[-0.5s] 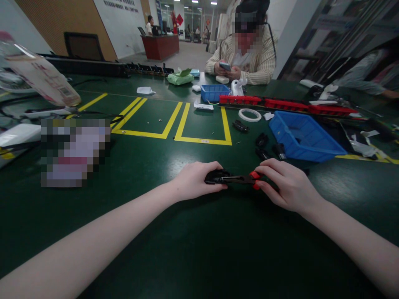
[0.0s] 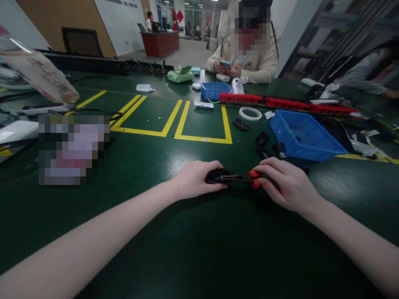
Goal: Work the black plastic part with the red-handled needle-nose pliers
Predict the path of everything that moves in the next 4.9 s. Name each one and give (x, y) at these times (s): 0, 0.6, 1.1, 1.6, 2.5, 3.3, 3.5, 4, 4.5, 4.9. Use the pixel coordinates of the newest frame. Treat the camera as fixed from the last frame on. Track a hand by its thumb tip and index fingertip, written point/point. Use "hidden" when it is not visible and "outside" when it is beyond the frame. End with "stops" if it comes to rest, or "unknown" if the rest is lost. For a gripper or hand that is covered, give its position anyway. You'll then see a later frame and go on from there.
right hand: (258, 178)/(254, 173) (259, 178)/(255, 174) (262, 175)/(257, 172) (259, 177)/(255, 174) (255, 177)/(250, 174) (256, 176)/(251, 175) (256, 177)/(251, 175) (257, 176)/(251, 174) (250, 185)/(250, 173) (245, 187)/(247, 172)

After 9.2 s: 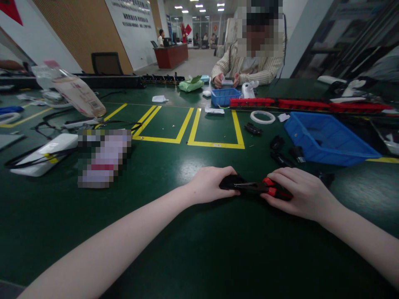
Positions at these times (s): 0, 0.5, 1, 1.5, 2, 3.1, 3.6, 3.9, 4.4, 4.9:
red-handled needle-nose pliers: (270, 187) (271, 187) (268, 189) (275, 178) (277, 183) (283, 196) (280, 197) (281, 196) (280, 194) (286, 199)
black plastic part: (232, 183) (232, 183) (230, 185) (227, 186) (225, 189) (224, 195) (225, 194) (224, 196) (224, 200) (229, 201)
left hand: (239, 195)/(237, 182) (240, 195)/(237, 182) (239, 196)/(237, 183) (234, 201)/(235, 183) (231, 202)/(234, 184) (226, 220)/(219, 191) (228, 226)/(240, 179) (230, 220)/(238, 183) (231, 228)/(237, 184) (241, 228)/(235, 185)
right hand: (265, 194)/(267, 182) (265, 193)/(267, 181) (264, 195)/(264, 182) (272, 179)/(272, 167) (275, 184)/(267, 175) (289, 209)/(279, 180) (300, 209)/(294, 177) (299, 209)/(293, 176) (296, 210)/(290, 184) (301, 213)/(293, 186)

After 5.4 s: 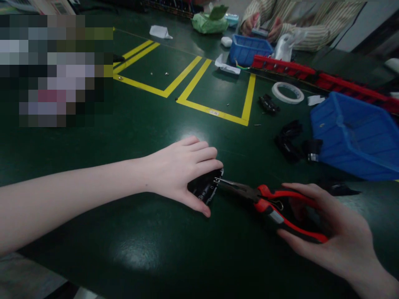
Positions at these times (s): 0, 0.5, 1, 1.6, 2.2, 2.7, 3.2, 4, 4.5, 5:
black plastic part: (206, 184) (206, 183) (204, 184) (202, 181) (206, 177) (207, 178) (207, 175) stops
left hand: (211, 219)/(220, 169) (206, 218)/(223, 169) (203, 214)/(223, 169) (205, 209)/(228, 169) (211, 201)/(230, 161) (213, 203)/(230, 158) (213, 204)/(229, 163) (208, 203)/(225, 175) (207, 201)/(220, 175) (208, 200)/(229, 160)
right hand: (280, 224)/(283, 188) (280, 227)/(284, 191) (275, 230)/(280, 191) (273, 225)/(280, 192) (275, 220)/(283, 190) stops

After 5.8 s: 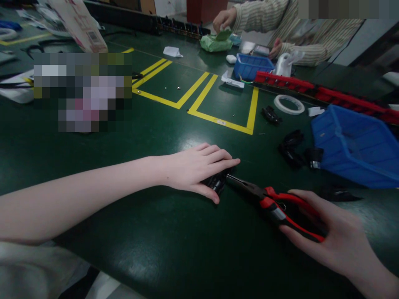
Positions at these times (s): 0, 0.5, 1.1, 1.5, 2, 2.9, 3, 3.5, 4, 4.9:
red-handled needle-nose pliers: (272, 199) (268, 205) (275, 213) (275, 212) (271, 208) stops
black plastic part: (216, 180) (216, 182) (217, 190) (217, 190) (216, 188) (215, 190) (215, 192) stops
left hand: (222, 205)/(239, 163) (228, 215)/(232, 172) (227, 228)/(242, 171) (224, 227)/(237, 171) (222, 222)/(227, 177) (223, 224)/(227, 180) (222, 223)/(227, 182) (221, 226)/(227, 183) stops
right hand: (282, 220)/(285, 195) (281, 228)/(288, 198) (284, 235)/(299, 199) (287, 234)/(299, 198) (284, 232)/(288, 199) (284, 233)/(289, 202) (282, 233)/(285, 201) (278, 232)/(283, 200) (282, 232)/(287, 200) (282, 230)/(284, 201)

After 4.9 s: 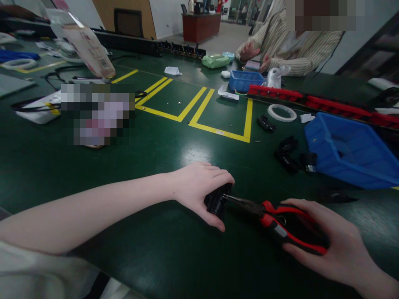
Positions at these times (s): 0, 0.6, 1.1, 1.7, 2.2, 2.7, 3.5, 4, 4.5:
red-handled needle-nose pliers: (271, 215) (270, 216) (270, 215) (270, 213) (271, 212) (271, 212) (273, 212) (274, 212) (279, 214)
left hand: (225, 233)/(230, 190) (224, 234)/(229, 191) (224, 234)/(230, 191) (224, 232)/(230, 191) (224, 232)/(232, 191) (223, 232)/(233, 191) (223, 231)/(233, 191) (227, 231)/(236, 185) (226, 234)/(247, 198)
right hand: (283, 233)/(283, 204) (282, 236)/(282, 203) (282, 235)/(281, 201) (283, 236)/(283, 199) (282, 230)/(282, 195) (283, 229)/(283, 195) (285, 230)/(285, 199) (286, 231)/(286, 203) (291, 236)/(290, 203)

